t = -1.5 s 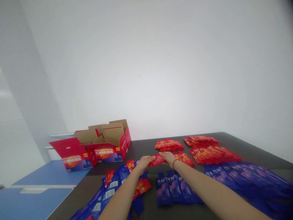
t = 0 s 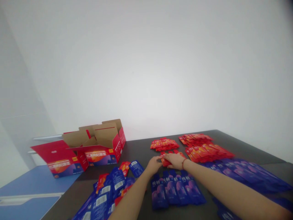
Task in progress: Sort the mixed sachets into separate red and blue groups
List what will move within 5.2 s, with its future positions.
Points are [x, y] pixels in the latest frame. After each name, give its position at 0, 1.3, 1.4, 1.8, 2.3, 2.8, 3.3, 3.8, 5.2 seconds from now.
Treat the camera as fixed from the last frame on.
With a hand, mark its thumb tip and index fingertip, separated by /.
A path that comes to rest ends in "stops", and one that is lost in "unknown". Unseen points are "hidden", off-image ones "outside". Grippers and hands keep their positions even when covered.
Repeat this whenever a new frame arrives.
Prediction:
blue sachet: [137, 169] [137, 169] [137, 169] [137, 169] [137, 169] [137, 169] [137, 169] [137, 169] [142, 165]
left hand: [162, 165]/[163, 158] [159, 153]/[156, 145] [158, 151]/[155, 144] [162, 148]/[162, 142] [163, 146]/[165, 146] [161, 153]/[156, 142] [162, 151]/[159, 144] [162, 150]/[159, 145] [140, 159]/[142, 157]
right hand: [167, 168]/[162, 159] [172, 146]/[169, 140] unknown

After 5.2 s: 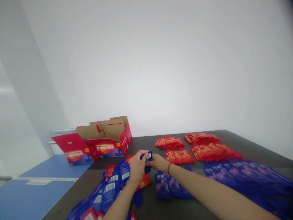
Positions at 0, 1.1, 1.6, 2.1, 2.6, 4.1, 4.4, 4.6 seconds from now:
blue sachet: [147, 159] [152, 170] [157, 177] [158, 175] [157, 180] [156, 186] stops
red sachet: [144, 181] [144, 181] [144, 181] [144, 181] [146, 178] [158, 171] [160, 171] [161, 171]
left hand: [145, 153]/[147, 152] [152, 168]/[150, 160] [150, 172]/[155, 165] [151, 178]/[157, 172] [146, 186]/[145, 177] [157, 168]/[155, 172] [156, 172]/[155, 173] [156, 172]/[154, 175]
right hand: [145, 163]/[144, 161] [156, 177]/[149, 174] [160, 183]/[154, 178] [155, 203]/[148, 184] [160, 211]/[151, 186] [160, 161]/[160, 164] [162, 161]/[162, 165] [163, 165]/[161, 168]

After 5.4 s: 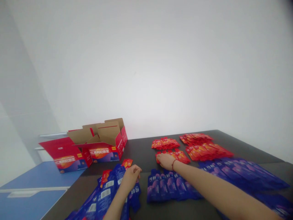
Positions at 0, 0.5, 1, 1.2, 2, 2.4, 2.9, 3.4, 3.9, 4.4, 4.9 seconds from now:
red sachet: [127, 163] [127, 163] [131, 161] [130, 155] [163, 174] [163, 171] [163, 164] [178, 156] [178, 157] [176, 158] hidden
red sachet: [105, 177] [105, 177] [105, 177] [105, 177] [105, 177] [105, 177] [105, 177] [105, 177] [105, 177] [107, 170] [110, 164]
left hand: [139, 170]/[141, 172] [137, 171]/[139, 174] [130, 164]/[130, 163] [129, 158]/[130, 159] [166, 178]/[164, 176] [165, 177]/[163, 182] [163, 174]/[160, 179] [155, 168]/[154, 174] [149, 167]/[151, 171] [117, 174]/[111, 175] [105, 176]/[105, 175]
right hand: [159, 164]/[157, 161] [160, 163]/[158, 162] [156, 164]/[154, 160] [154, 164]/[150, 156] [161, 161]/[162, 163] [164, 163]/[163, 164] [164, 157]/[164, 160] [180, 154]/[174, 152] [183, 161]/[175, 155] [180, 160]/[174, 156] [173, 163]/[165, 157]

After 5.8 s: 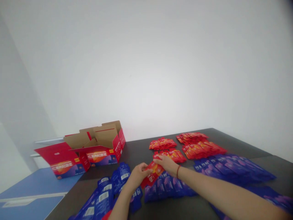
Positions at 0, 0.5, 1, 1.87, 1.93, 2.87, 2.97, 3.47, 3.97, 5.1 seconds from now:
red sachet: [152, 174] [155, 175] [144, 165] [141, 161] [141, 159] [157, 160] stops
blue sachet: hidden hidden hidden hidden hidden hidden hidden hidden [120, 172] [159, 163]
left hand: [152, 169]/[150, 172] [152, 172]/[150, 180] [137, 164]/[136, 164] [135, 163]/[138, 164] [136, 161]/[138, 162] [135, 172]/[138, 171] [131, 175]/[131, 172] [123, 181]/[121, 169] [122, 170]/[123, 166] [151, 163]/[150, 162]
right hand: [153, 160]/[153, 164] [158, 166]/[157, 170] [145, 161]/[146, 157] [143, 163]/[141, 162] [142, 162]/[140, 161] unknown

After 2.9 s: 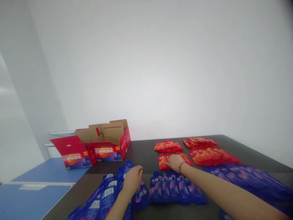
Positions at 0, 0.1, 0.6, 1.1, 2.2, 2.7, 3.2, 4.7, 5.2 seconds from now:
blue sachet: hidden hidden hidden [125, 169] [170, 166] [189, 174] [191, 184] [196, 183] [196, 183]
blue sachet: hidden hidden hidden hidden hidden hidden [125, 173] [148, 172] [156, 172]
left hand: [140, 171]/[143, 171] [136, 173]/[136, 170] [128, 179]/[126, 167] [127, 168]/[128, 164] [158, 164]/[156, 163] [139, 171]/[140, 167] [133, 177]/[129, 175] [147, 172]/[145, 172] [154, 178]/[150, 181]

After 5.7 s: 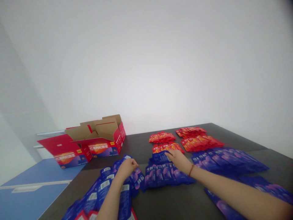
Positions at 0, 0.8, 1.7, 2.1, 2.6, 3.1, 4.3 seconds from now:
blue sachet: [161, 157] [167, 168] [166, 167] [166, 167] hidden hidden hidden
blue sachet: hidden [137, 178] [137, 172] [150, 183] [149, 172] [152, 173] [159, 173]
left hand: [138, 166]/[137, 169] [131, 178]/[130, 169] [115, 167]/[116, 168] [146, 170]/[149, 168] [150, 161]/[148, 158] unknown
right hand: [165, 154]/[163, 157] [165, 184]/[163, 173] [137, 176]/[137, 182] [139, 159]/[134, 168] unknown

